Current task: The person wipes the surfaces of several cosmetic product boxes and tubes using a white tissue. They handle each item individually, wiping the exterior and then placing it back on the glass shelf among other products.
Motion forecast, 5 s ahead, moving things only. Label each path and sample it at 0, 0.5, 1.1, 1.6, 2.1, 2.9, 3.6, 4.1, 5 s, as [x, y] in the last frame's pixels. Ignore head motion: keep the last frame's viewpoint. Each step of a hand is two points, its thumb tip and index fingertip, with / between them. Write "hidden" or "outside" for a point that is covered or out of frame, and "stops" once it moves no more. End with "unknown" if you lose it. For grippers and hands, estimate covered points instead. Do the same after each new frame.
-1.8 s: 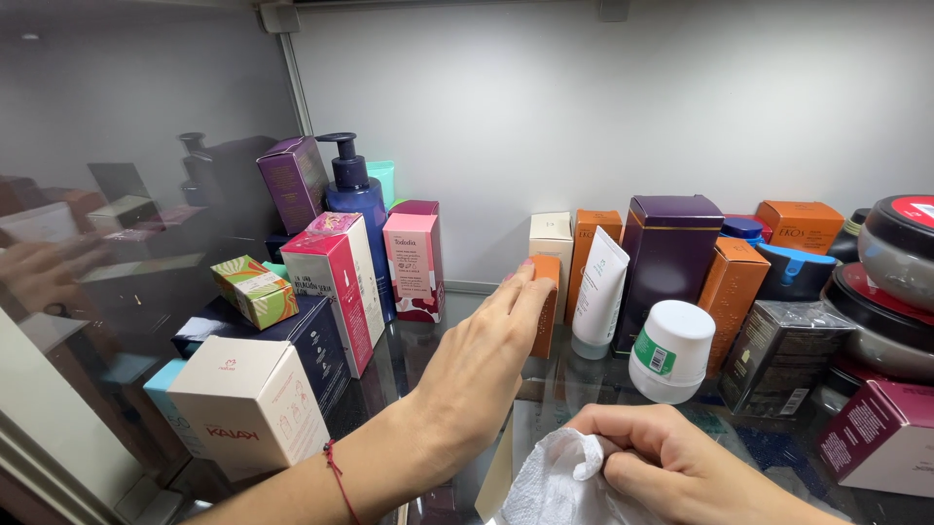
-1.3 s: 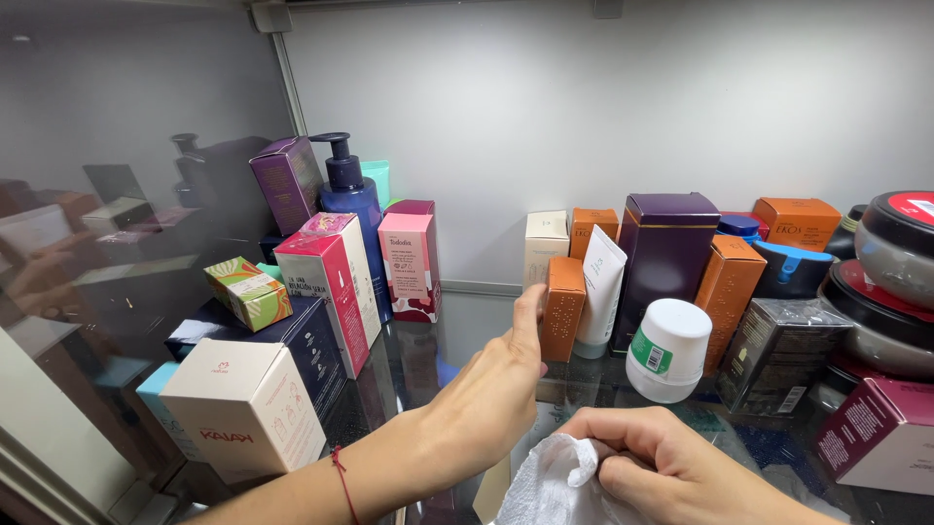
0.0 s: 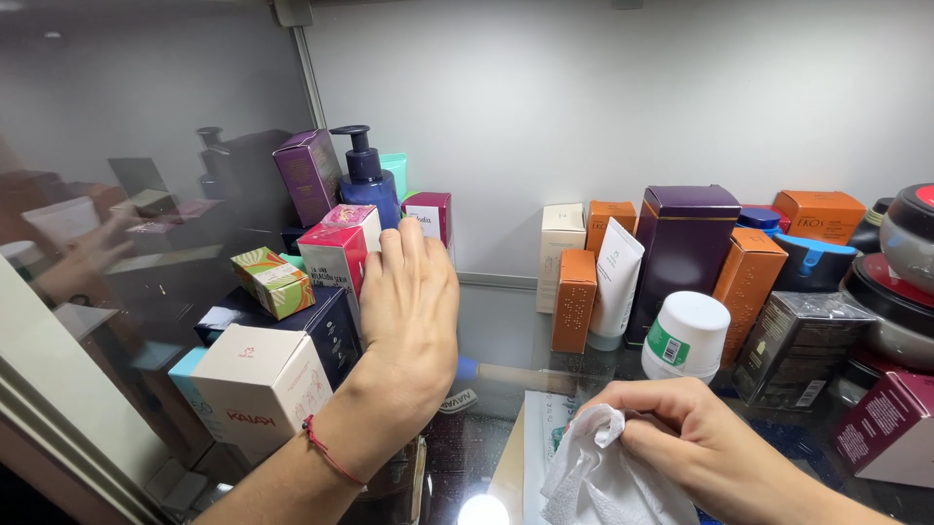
pink and burgundy Tododia box: [413, 227] [554, 314] [590, 371] [588, 365] [592, 379] [589, 350] [585, 370] [589, 374] [568, 364]
pink hand cream tube: hidden hidden hidden hidden hidden hidden hidden [602, 360] [608, 327]
white tissue: [601, 470] [633, 465] [649, 422] [653, 410] [654, 419] [685, 427] [658, 447] [673, 464] [705, 445]
left hand: [414, 278]/[427, 267] [544, 348]/[563, 257] [624, 363]/[643, 299] [559, 367]/[606, 273] [557, 373]/[609, 324] [557, 355]/[586, 333] [554, 349]/[569, 361] [569, 352]/[568, 357] [517, 341]/[543, 318]
right hand: [596, 416]/[572, 453] [643, 408]/[624, 421] [619, 405]/[622, 353] [622, 396]/[618, 340] [617, 415]/[617, 367] [608, 423]/[639, 397] [611, 404]/[598, 362] [613, 393]/[623, 370] [670, 346]/[672, 325]

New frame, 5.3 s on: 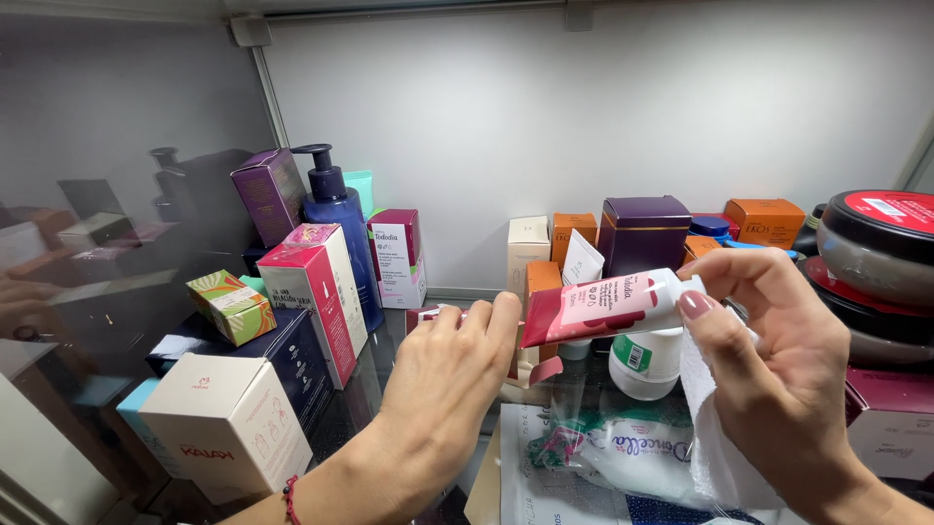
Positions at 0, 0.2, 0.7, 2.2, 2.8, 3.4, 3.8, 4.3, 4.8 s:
pink and burgundy Tododia box: [474, 335] [460, 333] [441, 330] stops
pink hand cream tube: [601, 308] [594, 335] [582, 369] [574, 369] [559, 391] [557, 377] [546, 383] [550, 368] [555, 394]
white tissue: [722, 430] [707, 431] [702, 445] [583, 439] [606, 359] [641, 351] [620, 361] [615, 367] [627, 362]
left hand: [473, 348]/[496, 331] [466, 369]/[492, 336] [512, 430]/[506, 375] [568, 342]/[575, 375] [567, 337]/[591, 379] [549, 317]/[606, 351] [607, 404]/[607, 350] [582, 359]/[597, 354] [557, 324]/[603, 368]
right hand: [694, 300]/[693, 286] [672, 305]/[662, 297] [646, 329]/[632, 327] [577, 472]/[541, 446] [639, 366]/[590, 314] [654, 347]/[620, 304] [638, 364]/[596, 317] [655, 366]/[596, 325] [660, 359]/[599, 326]

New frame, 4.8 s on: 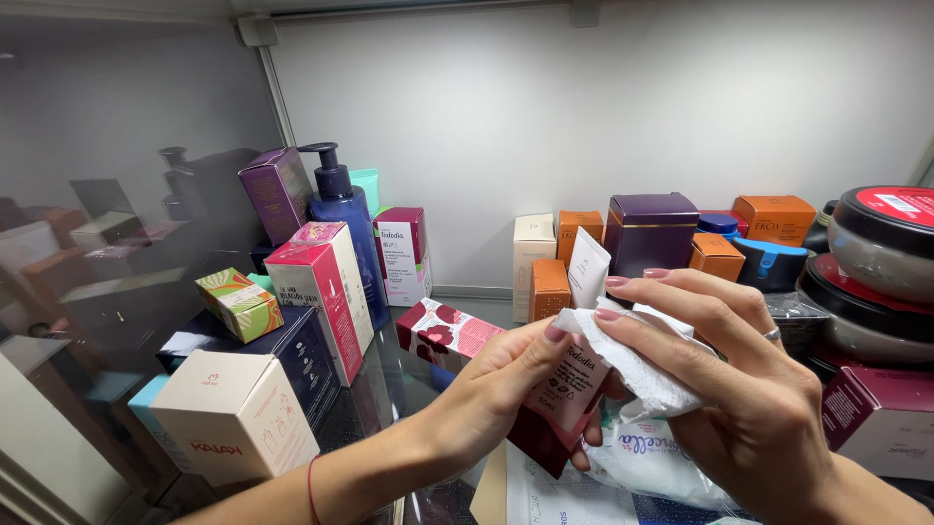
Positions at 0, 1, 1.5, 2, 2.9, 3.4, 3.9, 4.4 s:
pink hand cream tube: [565, 394] [575, 427] [558, 355] [581, 381] [521, 323] [525, 340] [524, 393] [506, 349]
white tissue: [639, 362] [583, 405] [527, 439] [578, 318] [534, 405] [514, 446] [557, 350] [501, 462]
left hand: [568, 323]/[614, 368] [590, 351]/[614, 372] [535, 297]/[568, 315] [535, 291]/[605, 303] [496, 276]/[545, 292] [515, 278]/[559, 327] [536, 292]/[605, 305] [537, 287]/[530, 312]
right hand: [672, 359]/[611, 325] [648, 427]/[584, 388] [598, 476]/[533, 446] [646, 361]/[581, 315] [578, 443]/[543, 406] [589, 480]/[518, 444] [632, 380]/[567, 339] [576, 491]/[509, 466]

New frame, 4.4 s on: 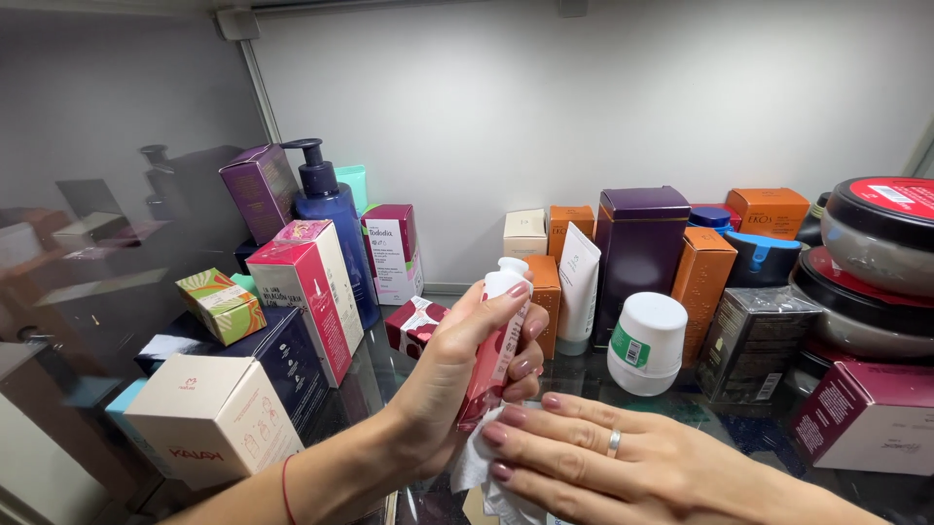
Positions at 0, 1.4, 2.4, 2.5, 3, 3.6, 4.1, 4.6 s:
pink and burgundy Tododia box: [417, 324] [417, 324] [417, 324] [417, 324] [417, 324] [417, 324] [433, 355] [466, 337]
pink hand cream tube: [495, 350] [525, 336] [520, 323] [517, 323] [553, 359] [576, 325] [577, 320] [599, 291]
white tissue: [489, 467] [520, 431] [621, 323] [631, 338] [647, 408] [646, 385] [649, 381] [668, 362]
left hand: [525, 286]/[519, 312] [505, 278]/[564, 306] [568, 333]/[546, 280] [568, 346]/[540, 283] [597, 400]/[575, 294] [420, 392]/[512, 293] [443, 388]/[504, 285] [467, 348]/[507, 315]
right hand: [566, 496]/[498, 471] [591, 478]/[535, 444] [632, 340]/[609, 324] [669, 337]/[623, 339] [612, 358]/[607, 333] [646, 328]/[643, 313] [657, 319]/[660, 302] [698, 295]/[701, 275]

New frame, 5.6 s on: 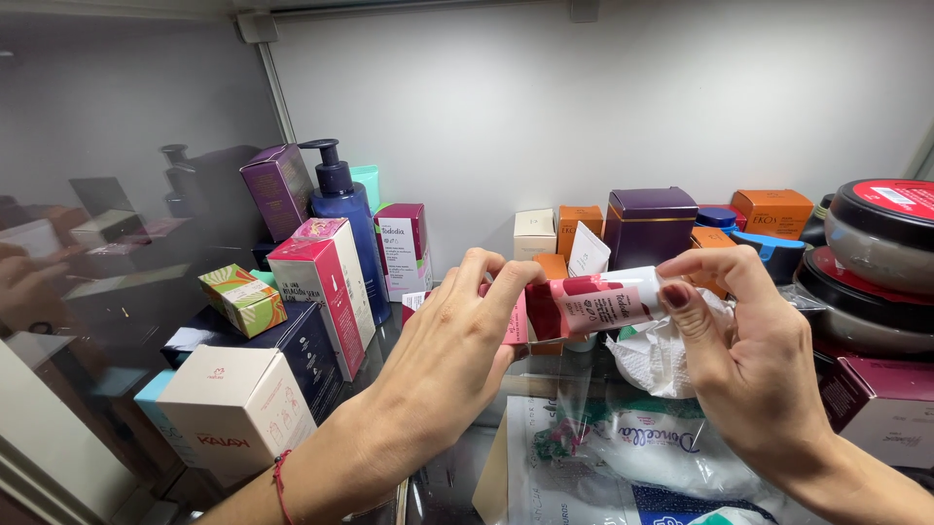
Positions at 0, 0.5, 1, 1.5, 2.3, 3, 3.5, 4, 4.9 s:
pink and burgundy Tododia box: [496, 316] [546, 326] [556, 326] [558, 332] [556, 336] [551, 329] [566, 328] [598, 331] [584, 362]
pink hand cream tube: [595, 302] [585, 318] [588, 317] [565, 332] hidden hidden hidden hidden hidden
white tissue: [664, 353] [651, 373] [652, 370] [645, 375] [630, 396] [628, 397] [641, 373] [612, 306] [573, 333]
left hand: [491, 346]/[536, 286] [524, 361]/[562, 296] [528, 354]/[562, 297] [533, 359]/[577, 282] [562, 356]/[568, 315] [571, 359]/[564, 298] [575, 362]/[574, 299] [583, 369]/[575, 302] [557, 317]/[563, 283]
right hand: [674, 293]/[668, 280] [614, 335]/[623, 318] [610, 340]/[629, 309] [588, 372]/[588, 330] [604, 364]/[580, 318] [607, 356]/[588, 322] [625, 351]/[613, 295] [664, 324]/[615, 313] [638, 382]/[569, 337]

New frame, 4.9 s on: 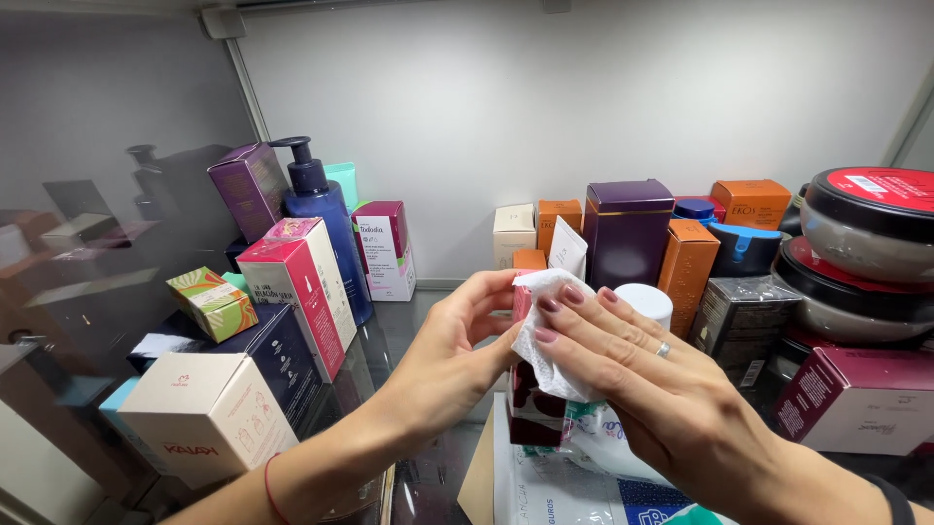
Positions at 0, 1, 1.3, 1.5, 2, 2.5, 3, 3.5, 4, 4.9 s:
pink and burgundy Tododia box: [537, 372] [525, 322] [529, 375] [540, 376] [528, 380] [487, 320] [498, 315] [483, 310] [497, 332] [536, 361]
white tissue: [552, 332] [507, 430] [536, 334] [567, 300] [579, 299] [544, 381] [492, 442] [564, 387] [492, 450] [638, 247]
left hand: [536, 316]/[545, 281] [484, 267]/[548, 292] [498, 276]/[574, 292] [562, 333]/[564, 320] [522, 293]/[561, 317] [455, 262]/[513, 280] [450, 260]/[514, 269] [444, 252]/[500, 283] [467, 259]/[557, 317] [537, 313]/[576, 298]
right hand: [618, 382]/[548, 337] [583, 472]/[504, 443] [608, 369]/[538, 337] [626, 357]/[561, 297] [634, 358]/[590, 288] [576, 434]/[534, 362] [563, 478]/[492, 461] [567, 465]/[496, 424] [567, 504]/[497, 453] [667, 295]/[638, 234]

